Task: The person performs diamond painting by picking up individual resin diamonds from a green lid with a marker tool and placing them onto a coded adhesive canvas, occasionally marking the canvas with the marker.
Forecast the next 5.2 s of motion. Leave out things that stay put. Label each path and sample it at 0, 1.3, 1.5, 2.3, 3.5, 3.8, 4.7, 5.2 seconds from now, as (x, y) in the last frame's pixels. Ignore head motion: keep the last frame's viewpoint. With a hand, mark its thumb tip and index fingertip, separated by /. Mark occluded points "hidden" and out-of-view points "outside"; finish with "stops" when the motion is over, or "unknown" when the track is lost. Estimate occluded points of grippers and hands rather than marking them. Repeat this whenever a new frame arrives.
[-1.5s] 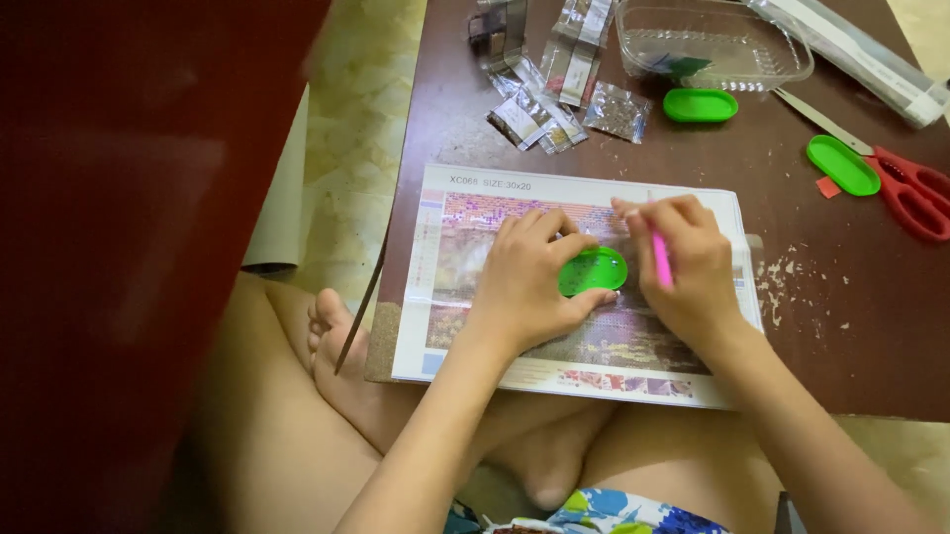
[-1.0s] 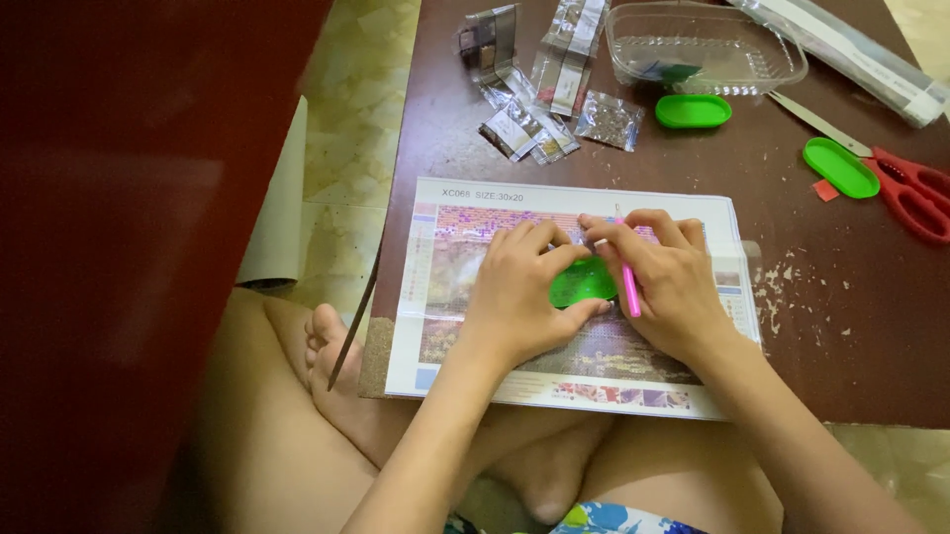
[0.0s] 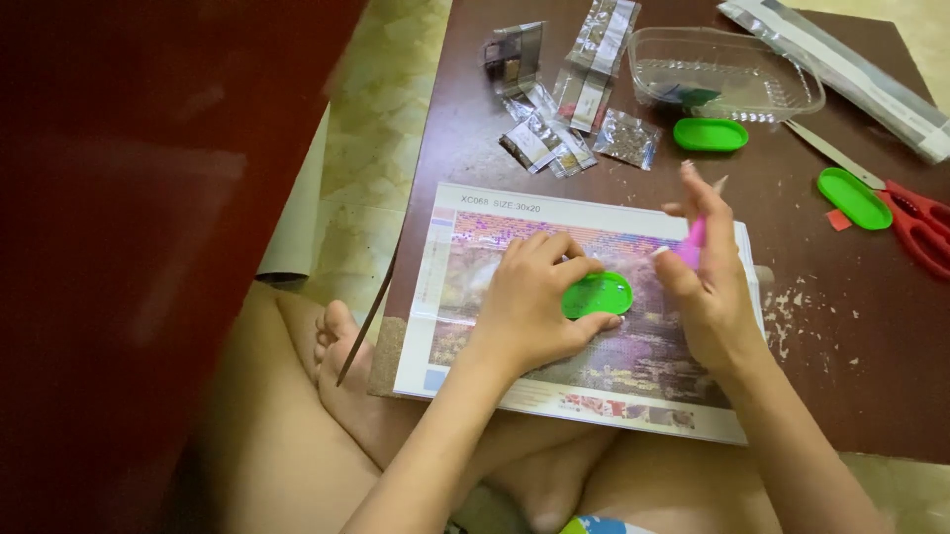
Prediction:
pink diamond painting pen: (698, 231) (636, 188) (625, 193) (591, 204) (656, 213) (679, 208) (781, 203) (768, 221)
right hand: (655, 253)/(682, 177) (614, 182)/(630, 173) (610, 187)/(623, 170) (566, 206)/(576, 190) (622, 227)/(629, 213) (646, 222)/(651, 206) (742, 214)/(749, 195) (731, 235)/(743, 217)

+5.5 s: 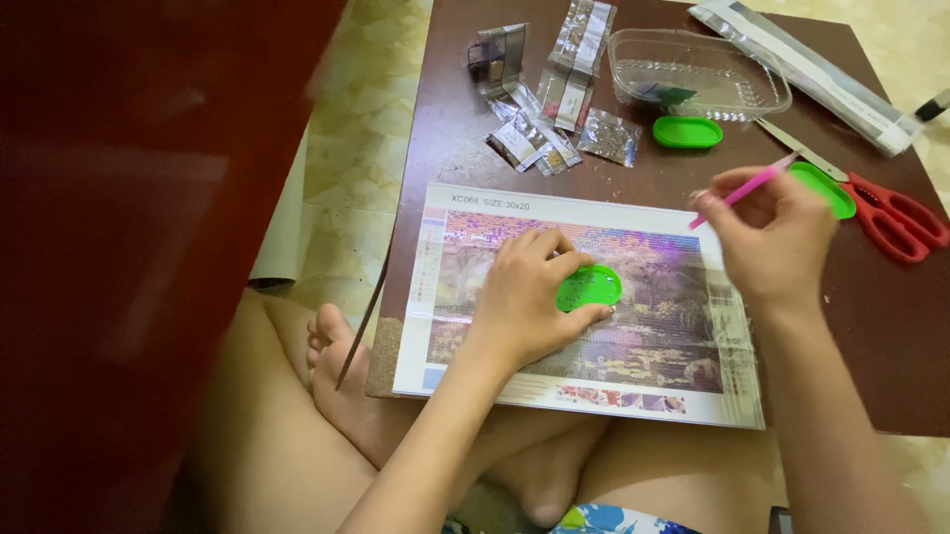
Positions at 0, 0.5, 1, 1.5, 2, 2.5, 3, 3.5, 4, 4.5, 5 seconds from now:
pink diamond painting pen: (741, 191) (676, 199) (646, 193) (612, 185) (580, 156) (505, 178) (464, 164) (452, 167) (469, 168) (532, 142) (687, 199)
right hand: (704, 205)/(717, 184) (647, 217)/(655, 198) (627, 192)/(647, 157) (588, 181)/(618, 146) (552, 154)/(575, 126) (473, 176)/(479, 150) (434, 176)/(437, 156) (432, 196)/(427, 173) (449, 192)/(445, 172) (502, 169)/(504, 138) (672, 252)/(689, 193)

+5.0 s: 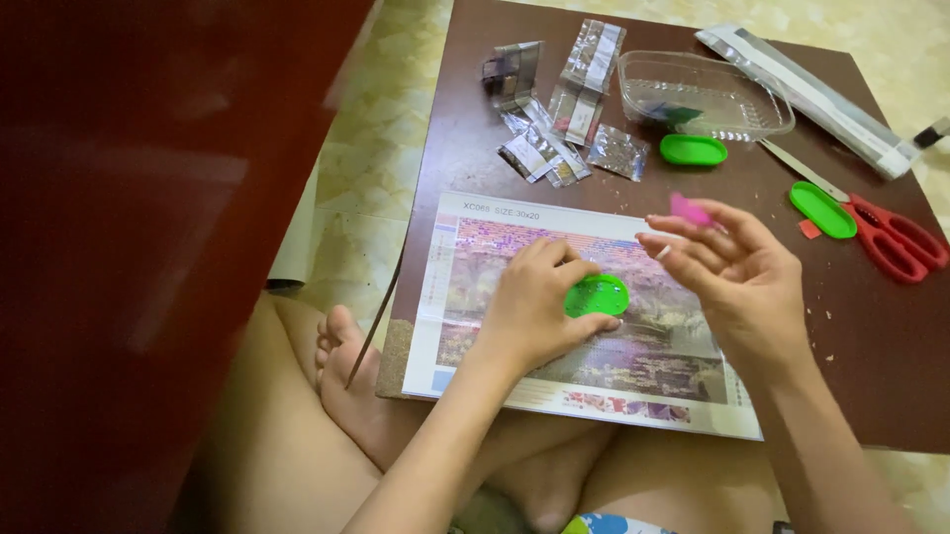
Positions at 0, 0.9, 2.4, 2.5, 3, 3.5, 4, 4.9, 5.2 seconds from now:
pink diamond painting pen: (689, 214) (688, 277) (545, 187) (515, 189) (503, 196) (495, 200) (500, 200) (549, 256) (549, 255)
green oval tray with diamonds: (595, 297) (593, 294) (497, 294) stops
left hand: (611, 324)/(598, 278) (607, 327)/(595, 276) (522, 323)/(501, 277) (517, 324)/(498, 277) (513, 320)/(496, 276) stops
right hand: (675, 264)/(691, 208) (646, 269)/(640, 288) (506, 186)/(504, 200) (483, 187)/(485, 200) (468, 195)/(473, 212) (460, 199)/(469, 218) (466, 200)/(471, 215) (515, 253)/(513, 263) (515, 251)/(515, 263)

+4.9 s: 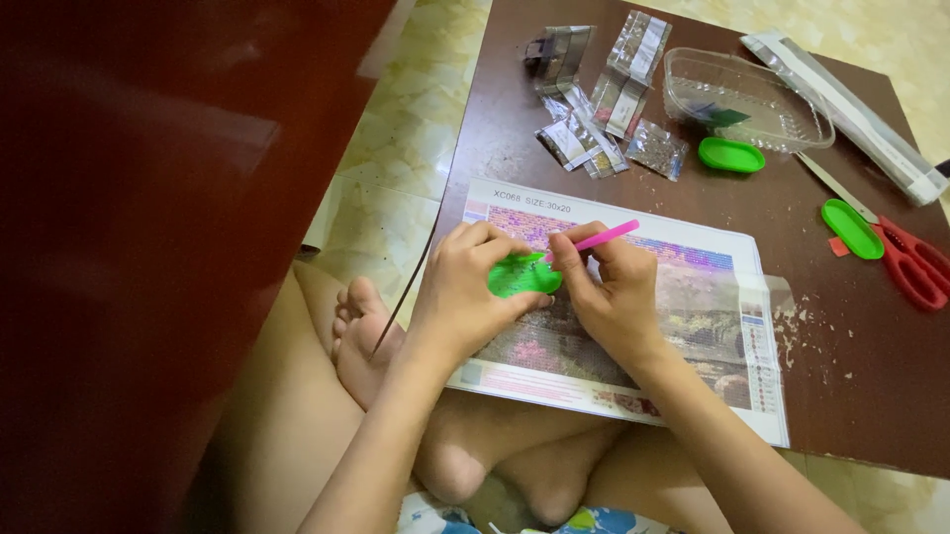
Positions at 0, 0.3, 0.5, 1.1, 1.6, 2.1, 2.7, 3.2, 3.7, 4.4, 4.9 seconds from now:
pink diamond painting pen: (589, 242) (590, 241) (594, 240) (537, 168) (534, 172) (546, 166) (547, 209) (631, 196) (648, 264) (629, 271) (635, 270)
green oval tray with diamonds: (524, 276) (523, 276) (525, 275) (521, 276) (520, 276) (520, 275) (522, 276) (531, 273) (548, 278) stops
left hand: (541, 301)/(531, 258) (539, 301)/(530, 260) (539, 302)/(531, 258) (540, 306)/(525, 259) (537, 305)/(523, 259) (539, 305)/(526, 257) (545, 304)/(526, 262) (548, 307)/(532, 258) (574, 280)/(534, 216) (563, 266)/(532, 193) (562, 269)/(529, 195)
right hand: (555, 236)/(551, 246) (555, 234)/(553, 247) (560, 232)/(554, 242) (503, 166)/(505, 183) (500, 167)/(505, 188) (511, 163)/(508, 180) (520, 200)/(504, 196) (604, 178)/(578, 179) (631, 243)/(620, 238) (606, 250)/(607, 246) (611, 247)/(610, 245)

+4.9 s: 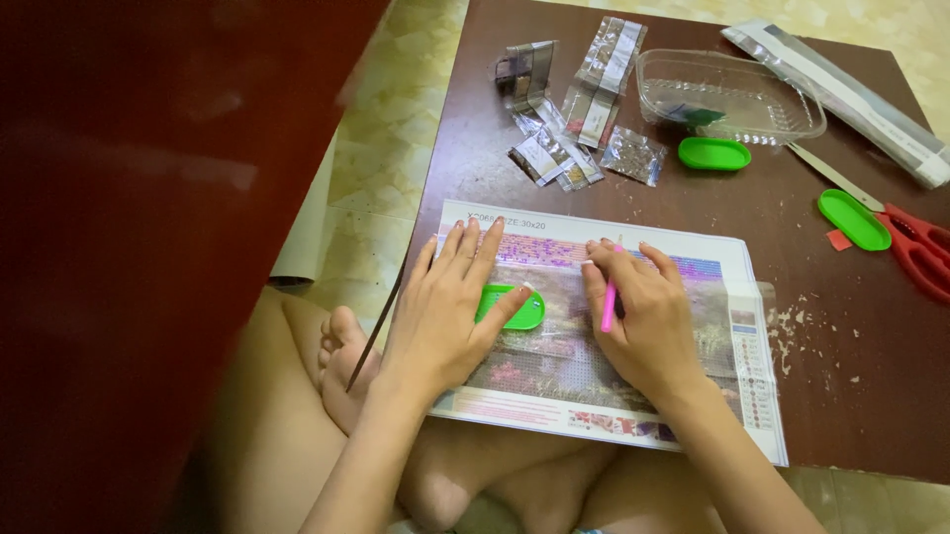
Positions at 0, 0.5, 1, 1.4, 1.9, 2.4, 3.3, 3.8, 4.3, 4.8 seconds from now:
pink diamond painting pen: (612, 289) (609, 292) (606, 290) (614, 287) (610, 290) (601, 288) (600, 287) (600, 295) (596, 287) (564, 278)
right hand: (584, 268)/(585, 264) (583, 270)/(579, 263) (579, 273)/(575, 266) (589, 268)/(585, 263) (579, 265)/(581, 264) (568, 269)/(567, 264) (569, 274)/(567, 268) (568, 280)/(565, 277) (565, 274)/(563, 268) (530, 265)/(538, 264)

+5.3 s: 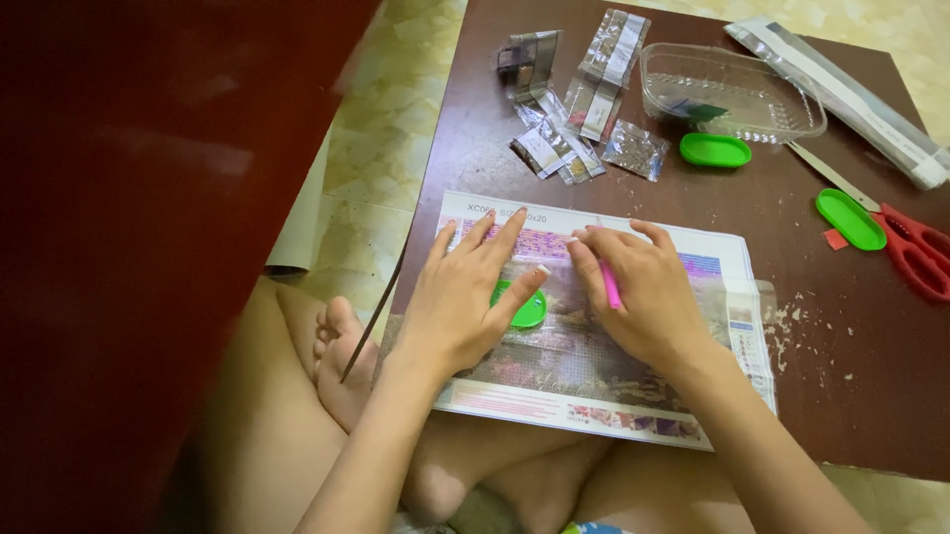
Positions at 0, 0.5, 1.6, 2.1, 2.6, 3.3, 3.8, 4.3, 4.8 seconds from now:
pink diamond painting pen: (606, 271) (619, 268) (676, 278) (680, 283) (678, 282) (694, 279) (709, 286) (716, 288) (718, 286)
left hand: (543, 274)/(523, 209) (546, 276)/(520, 210) (542, 277)/(515, 212) (539, 278)/(512, 211) (538, 274)/(509, 210) (524, 263)/(492, 205) stops
right hand: (570, 249)/(578, 257) (586, 252)/(587, 257) (642, 260)/(643, 262) (644, 268)/(647, 264) (645, 268)/(649, 269) (659, 269)/(660, 255) (678, 269)/(681, 260) (689, 268)/(692, 263) (691, 267)/(695, 259)

